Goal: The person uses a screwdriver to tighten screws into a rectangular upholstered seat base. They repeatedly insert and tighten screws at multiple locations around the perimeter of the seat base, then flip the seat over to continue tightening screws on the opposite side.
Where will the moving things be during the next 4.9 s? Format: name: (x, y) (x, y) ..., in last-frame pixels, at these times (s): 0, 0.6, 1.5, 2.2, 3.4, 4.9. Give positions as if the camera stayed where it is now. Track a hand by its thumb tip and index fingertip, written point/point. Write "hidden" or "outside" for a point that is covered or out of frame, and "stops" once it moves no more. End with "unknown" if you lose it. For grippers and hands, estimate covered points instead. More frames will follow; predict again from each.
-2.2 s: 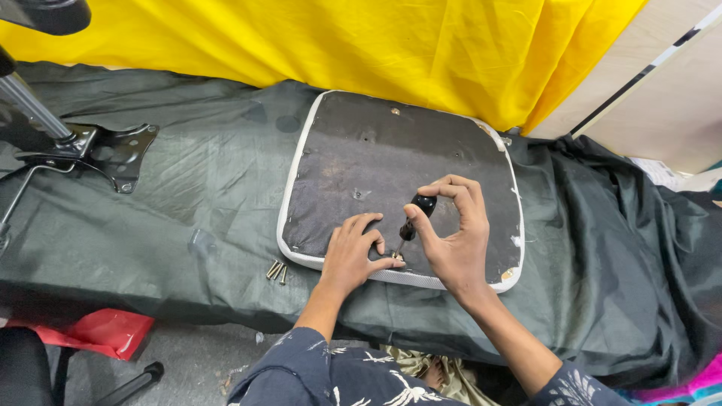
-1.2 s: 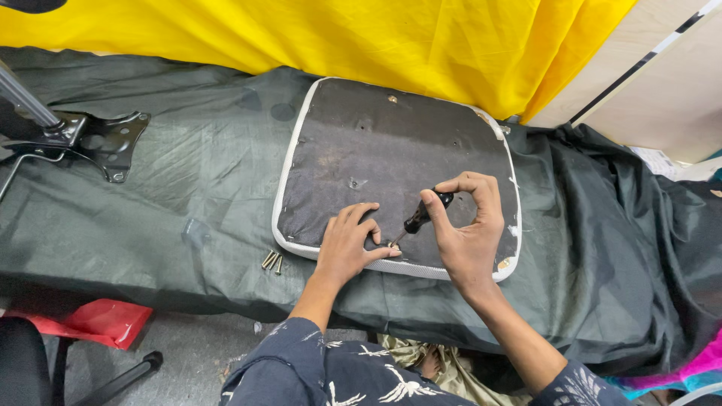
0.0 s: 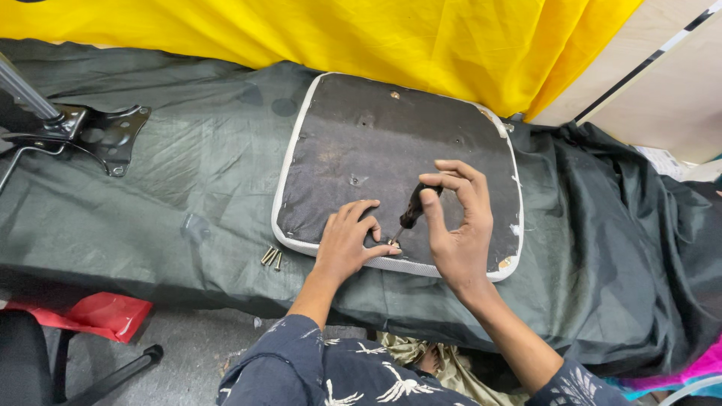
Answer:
right hand: (425, 194)/(427, 180) (417, 195)/(430, 179) (413, 188)/(428, 160) (419, 194)/(433, 182) (415, 194)/(421, 174) (428, 193)/(439, 176)

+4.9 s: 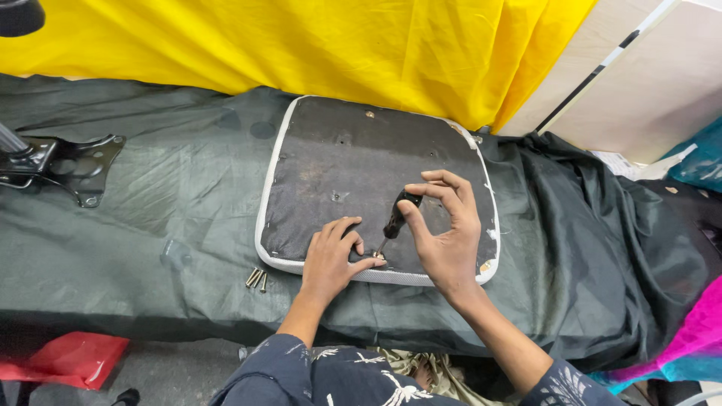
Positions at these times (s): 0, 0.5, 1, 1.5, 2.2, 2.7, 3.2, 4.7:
black-handled screwdriver: (396, 222) (397, 229) (387, 232) (385, 232) (388, 235) (398, 236) (403, 232) (389, 233)
right hand: (403, 204)/(413, 188) (395, 210)/(411, 194) (389, 213)/(402, 199) (391, 215)/(398, 202) (393, 216)/(407, 202) (409, 217)/(423, 206) (415, 213)/(434, 190) (391, 217)/(407, 202)

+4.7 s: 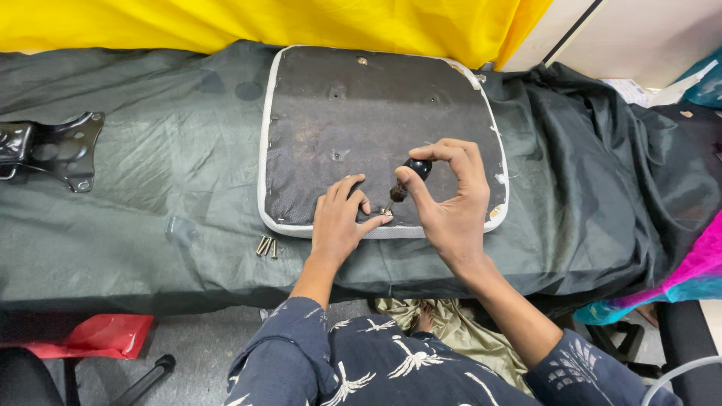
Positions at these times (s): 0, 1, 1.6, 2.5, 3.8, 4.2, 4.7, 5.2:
black-handled screwdriver: (402, 188) (402, 184) (407, 175) (407, 176) (407, 180) (407, 180) (410, 181) (410, 175)
left hand: (386, 220)/(361, 214) (387, 222)/(360, 215) (388, 221)/(360, 214) (388, 221)/(361, 214) (388, 219)/(362, 213) (387, 219)/(362, 213) (388, 217)/(371, 199) (387, 217)/(383, 207)
right hand: (403, 171)/(419, 153) (400, 164)/(421, 148) (421, 153)/(426, 129) (423, 154)/(424, 137) (415, 164)/(428, 143) (415, 163)/(424, 144) (416, 161)/(428, 140) (423, 155)/(441, 120)

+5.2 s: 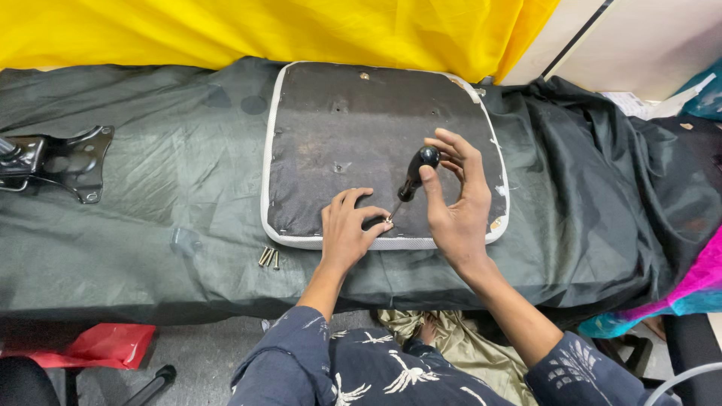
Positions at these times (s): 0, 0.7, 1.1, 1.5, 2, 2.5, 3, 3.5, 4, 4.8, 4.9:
black-handled screwdriver: (411, 186) (411, 180) (407, 183) (428, 161) (396, 189) (383, 181) (379, 177) (381, 176) (381, 172) (419, 164) (419, 163)
brass-coloured screw: (388, 219) (391, 216) (391, 217) (355, 194) (273, 217) (270, 251) stops
left hand: (389, 227)/(385, 217) (386, 227)/(386, 216) (389, 226)/(385, 219) (359, 195)/(359, 192) (279, 220)/(268, 209) (277, 256)/(266, 238) (268, 269)/(263, 237) (277, 249)/(271, 231) (362, 213)/(335, 177) (377, 217)/(326, 178) (380, 224)/(327, 180)
right hand: (423, 167)/(440, 133) (425, 161)/(432, 140) (412, 169)/(426, 136) (471, 143)/(478, 142) (401, 220)/(415, 199) (383, 198)/(402, 183) (380, 195)/(397, 182) (387, 200)/(402, 187) (396, 194)/(407, 181) (430, 187)/(445, 174) (432, 188)/(446, 175)

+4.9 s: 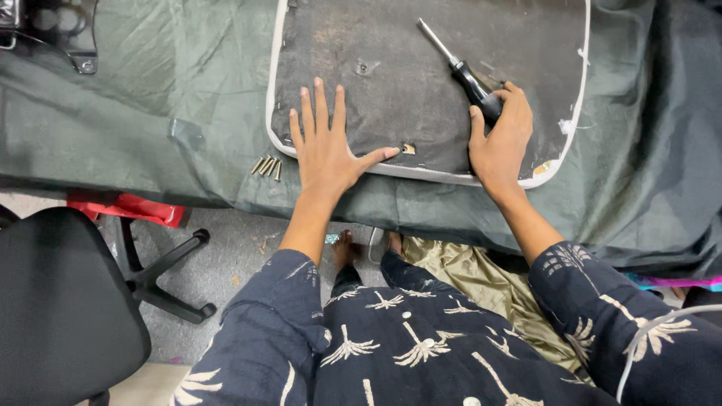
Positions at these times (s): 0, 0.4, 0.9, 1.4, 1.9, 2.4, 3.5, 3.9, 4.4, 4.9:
black-handled screwdriver: (464, 74) (472, 80) (521, 117) (650, 125) (645, 144) (653, 144) (642, 151) (643, 151) (644, 149) (645, 155)
left hand: (395, 155)/(335, 88) (396, 161)/(332, 98) (458, 159)/(408, 105) (549, 159)/(537, 145) (552, 169)/(551, 158) (554, 167)/(549, 157) (552, 169)/(545, 163) (552, 172)/(548, 165) stops
right hand: (475, 112)/(498, 96) (488, 124)/(504, 104) (572, 134)/(555, 131) (692, 116)/(684, 87) (674, 135)/(666, 108) (687, 140)/(674, 107) (647, 128)/(675, 111) (648, 129)/(706, 114) (634, 131)/(677, 105) (648, 138)/(676, 112)

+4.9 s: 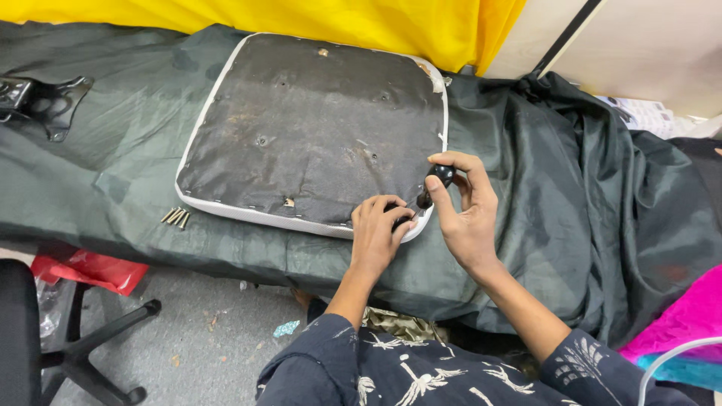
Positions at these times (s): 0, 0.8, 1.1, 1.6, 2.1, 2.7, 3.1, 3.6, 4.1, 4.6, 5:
black-handled screwdriver: (428, 194) (424, 200) (428, 193) (434, 196) (425, 196) (427, 191) (426, 191) (427, 189) (414, 195) (408, 186) (417, 179)
right hand: (429, 181)/(437, 159) (419, 181)/(437, 172) (433, 176)/(441, 163) (429, 169)/(451, 164) (424, 163)/(440, 161) (425, 171)/(445, 153) (428, 165)/(444, 156) (436, 161)/(448, 154) (423, 189)/(423, 173) (388, 184)/(403, 174) (398, 174)/(412, 169)

